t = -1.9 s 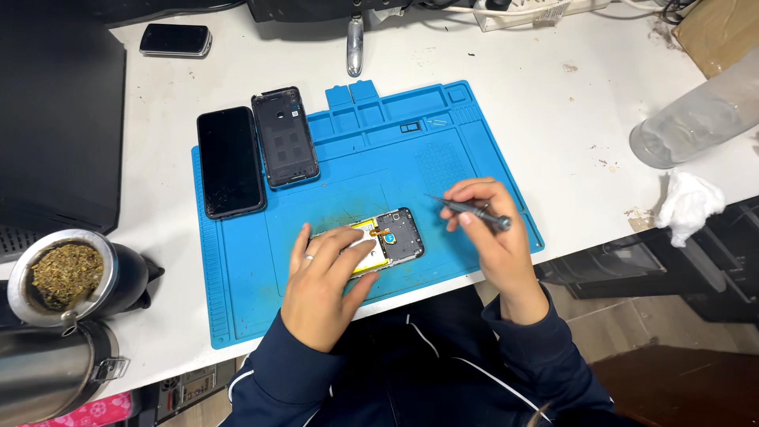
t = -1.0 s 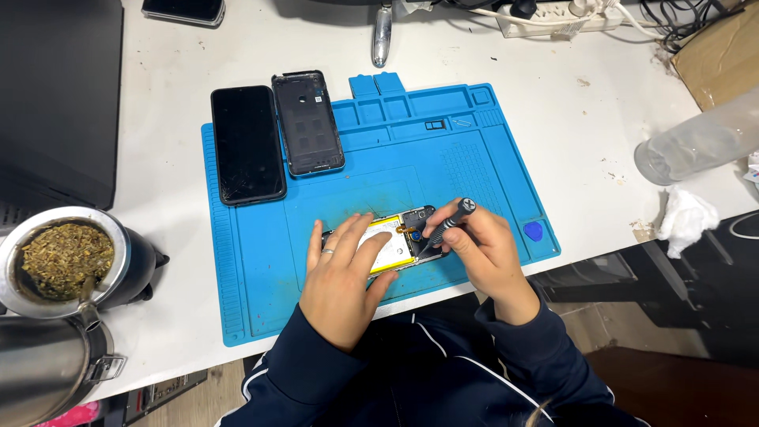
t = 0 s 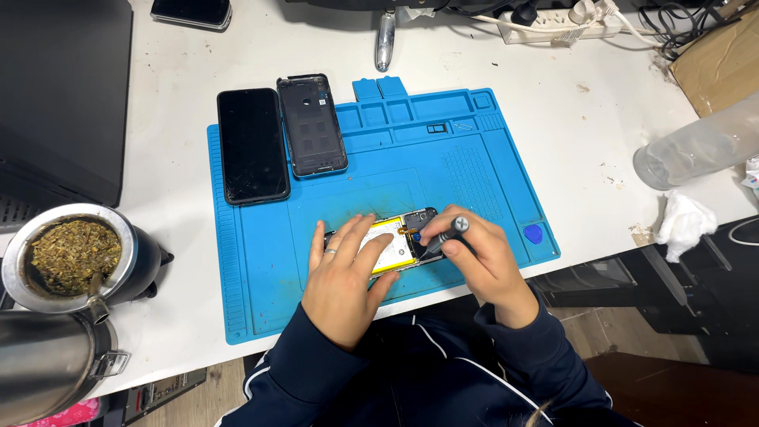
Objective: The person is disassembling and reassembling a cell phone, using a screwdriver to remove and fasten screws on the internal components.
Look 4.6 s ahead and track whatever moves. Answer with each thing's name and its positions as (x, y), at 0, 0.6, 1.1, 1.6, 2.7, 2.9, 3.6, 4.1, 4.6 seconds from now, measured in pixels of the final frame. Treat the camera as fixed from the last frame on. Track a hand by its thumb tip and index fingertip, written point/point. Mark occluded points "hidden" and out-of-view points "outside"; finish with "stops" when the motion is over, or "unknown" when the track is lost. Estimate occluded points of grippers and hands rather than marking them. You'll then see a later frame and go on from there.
gray precision screwdriver: (442, 238) (456, 232) (446, 240) (387, 258) (446, 231) (447, 231) (453, 223) (452, 225) (448, 231)
right hand: (447, 235)/(424, 234) (416, 234)/(433, 225) (454, 230)/(409, 238) (383, 266)/(388, 232) (442, 234)/(442, 226) (443, 234)/(443, 225) (455, 220)/(453, 214) (451, 223)/(451, 217) (454, 225)/(442, 224)

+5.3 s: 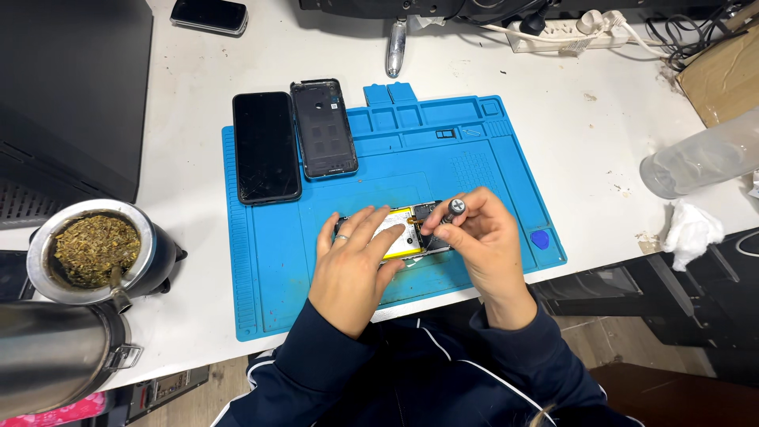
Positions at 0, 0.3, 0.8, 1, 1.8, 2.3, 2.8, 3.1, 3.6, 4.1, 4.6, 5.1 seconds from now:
right hand: (435, 227)/(460, 224) (448, 224)/(458, 221) (431, 225)/(441, 220) (435, 229)/(446, 223) (444, 239)/(440, 234) (449, 233)/(447, 228) (451, 233)/(434, 230) (441, 229)/(455, 229) (450, 232)/(433, 230) (432, 226)/(439, 225) (454, 228)/(432, 221) (441, 232)/(451, 227)

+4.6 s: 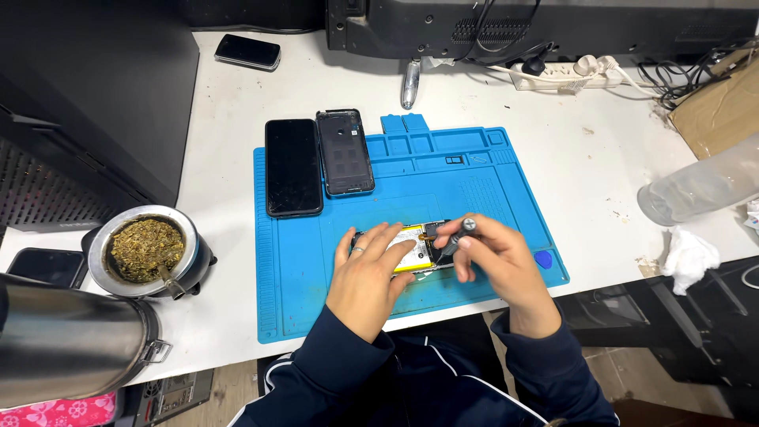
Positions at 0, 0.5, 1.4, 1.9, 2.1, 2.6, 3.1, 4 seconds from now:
gray precision screwdriver: (454, 240) (464, 245) (467, 248) (452, 241) (452, 242) (463, 245) stops
right hand: (463, 242)/(443, 235) (451, 246)/(460, 241) (444, 241)/(457, 249) (462, 236)/(443, 238) (450, 239)/(450, 244) (444, 251)/(448, 248) (445, 243)/(455, 238) (448, 245)/(464, 245)

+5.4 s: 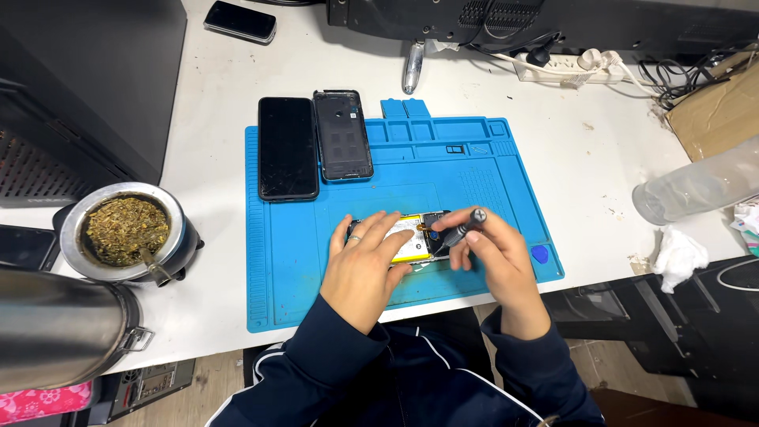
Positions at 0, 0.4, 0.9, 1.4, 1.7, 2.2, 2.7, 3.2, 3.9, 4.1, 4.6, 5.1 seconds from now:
gray precision screwdriver: (457, 232) (468, 237) (466, 241) (462, 239) (445, 238) (460, 226) (464, 233) (463, 238) (544, 217) (552, 217) (552, 227) (531, 225)
left hand: (404, 270)/(409, 236) (404, 269)/(409, 234) (405, 270)/(409, 236) (405, 269)/(410, 235) (404, 270)/(409, 236) (405, 270)/(410, 236) (406, 269)/(410, 235) (406, 269)/(411, 235) (404, 275)/(410, 213) (404, 275)/(408, 212) (412, 264)/(412, 219) (420, 251)/(393, 227)
right hand: (469, 231)/(443, 224) (450, 232)/(463, 240) (463, 242)/(441, 243) (469, 239)/(441, 234) (432, 243)/(431, 240) (439, 229)/(443, 218) (463, 232)/(460, 230) (454, 242)/(452, 240) (553, 203)/(552, 206) (564, 204)/(561, 205) (555, 221)/(551, 220) (537, 224)/(530, 217)

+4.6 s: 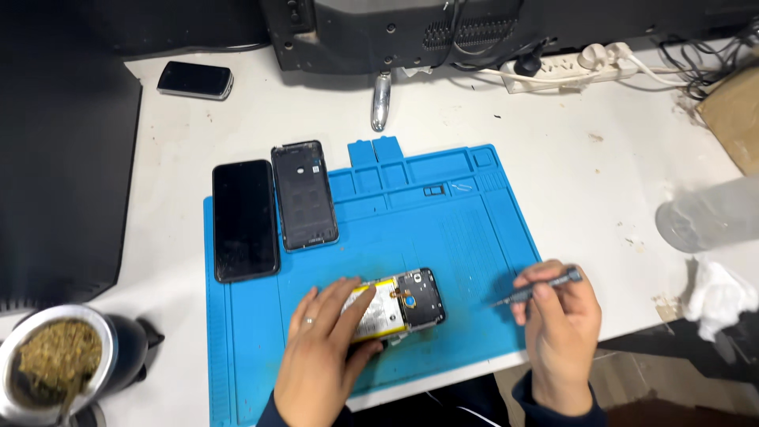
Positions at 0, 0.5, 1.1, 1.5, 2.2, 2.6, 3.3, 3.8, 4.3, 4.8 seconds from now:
gray precision screwdriver: (536, 289) (514, 283) (534, 277) (533, 279) (532, 284) (530, 284) (527, 285) (478, 326) (459, 316) (463, 320)
left hand: (378, 340)/(373, 291) (381, 332)/(360, 292) (389, 329)/(356, 328) (380, 349)/(341, 341) (376, 352)/(334, 349) (373, 352)/(339, 352) (370, 350)/(339, 347) (376, 345)/(354, 312) stops
right hand: (539, 283)/(535, 280) (520, 283)/(513, 273) (544, 274)/(542, 269) (541, 274)/(538, 269) (538, 277)/(536, 274) (536, 277)/(535, 275) (532, 277)/(531, 274) (481, 343)/(481, 320) (458, 328)/(459, 312) (462, 329)/(464, 313)

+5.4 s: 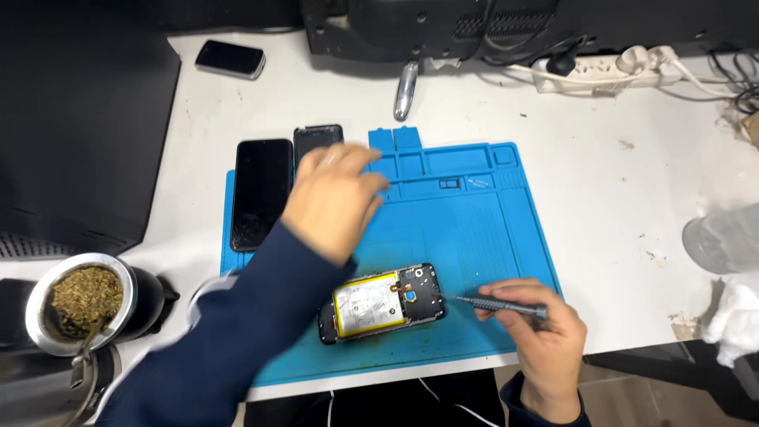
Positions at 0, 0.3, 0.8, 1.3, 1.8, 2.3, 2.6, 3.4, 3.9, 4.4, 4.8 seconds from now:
gray precision screwdriver: (498, 305) (500, 305) (500, 304) (499, 302) (501, 300) (460, 306) (464, 305) (484, 305) (494, 281) (488, 287) (487, 287)
left hand: (377, 197)/(384, 197) (398, 163)/(395, 174) (410, 163)/(416, 174) (400, 154)/(413, 152) (400, 204)/(405, 208) (397, 292)/(399, 297) (404, 286)/(400, 291) (394, 315)/(391, 282) (386, 332)/(399, 298) (385, 334)/(404, 301) (386, 342)/(403, 300)
right hand: (499, 311)/(500, 296) (502, 311)/(499, 298) (503, 309)/(500, 297) (500, 307)/(499, 297) (503, 303)/(504, 294) (459, 316)/(460, 299) (459, 312)/(461, 298) (478, 310)/(481, 298) (489, 285)/(496, 277) (484, 290)/(493, 280) (485, 291)/(493, 281)

